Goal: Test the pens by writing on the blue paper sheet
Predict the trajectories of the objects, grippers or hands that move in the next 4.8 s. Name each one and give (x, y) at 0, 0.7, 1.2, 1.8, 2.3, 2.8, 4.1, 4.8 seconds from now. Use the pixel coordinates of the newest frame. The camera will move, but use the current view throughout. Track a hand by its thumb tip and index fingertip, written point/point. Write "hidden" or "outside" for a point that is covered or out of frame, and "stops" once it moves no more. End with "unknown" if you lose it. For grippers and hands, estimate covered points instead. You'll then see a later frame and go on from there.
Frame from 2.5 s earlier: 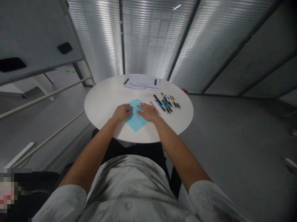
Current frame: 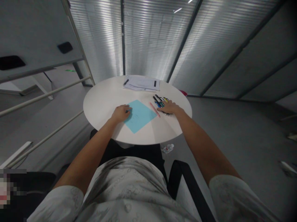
bunch of assorted pens: (162, 102) (161, 102) (161, 102) (160, 101) (160, 100) (161, 100) hidden (157, 98)
right hand: (156, 109)/(163, 102) (157, 105)/(163, 102) (157, 108)/(162, 102) (161, 106)/(162, 101) (163, 103)/(165, 98) (163, 107)/(165, 99) unknown

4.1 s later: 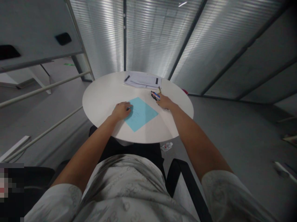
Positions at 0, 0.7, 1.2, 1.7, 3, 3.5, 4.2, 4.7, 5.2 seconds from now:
bunch of assorted pens: hidden (159, 95) (128, 90) (119, 90) (110, 92) (111, 92) (113, 93) stops
left hand: (130, 109)/(133, 107) (128, 106)/(132, 105) (125, 88)/(132, 95) unknown

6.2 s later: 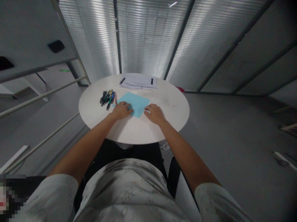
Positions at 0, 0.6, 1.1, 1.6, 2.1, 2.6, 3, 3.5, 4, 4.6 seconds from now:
blue paper sheet: (134, 104) (129, 100) (128, 100) (128, 100) (128, 100) (128, 100) (128, 99) (134, 100) (148, 101) (142, 104)
left hand: (132, 110)/(131, 106) (129, 104)/(126, 102) (121, 112)/(123, 107) (122, 116)/(123, 111) (122, 116)/(123, 111) (122, 115)/(123, 111) (120, 110)/(121, 105) stops
right hand: (145, 111)/(145, 110) (146, 111)/(145, 109) (146, 112)/(145, 110) (145, 112)/(144, 108) (145, 112)/(144, 108) (146, 112)/(145, 109) (134, 108)/(132, 101) (135, 111)/(134, 106) (143, 110)/(143, 106) (138, 110)/(138, 107)

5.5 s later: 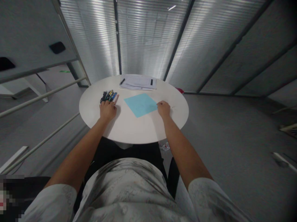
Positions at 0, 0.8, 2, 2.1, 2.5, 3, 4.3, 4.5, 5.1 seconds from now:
pink pencil: (116, 100) (115, 101) (136, 101) (135, 102) stops
left hand: (114, 107)/(115, 105) (113, 105)/(113, 106) (125, 102)/(125, 102) stops
right hand: (160, 104)/(157, 105) (159, 105)/(156, 106) (146, 98)/(146, 104) (145, 97)/(147, 104) (143, 100)/(146, 105) (144, 98)/(145, 104) stops

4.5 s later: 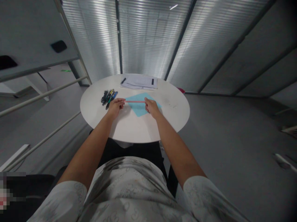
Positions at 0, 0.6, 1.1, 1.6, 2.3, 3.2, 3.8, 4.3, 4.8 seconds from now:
left hand: (125, 103)/(125, 101) (124, 101)/(125, 101) (124, 101)/(124, 101) (125, 101)/(123, 101) (123, 100)/(122, 104) stops

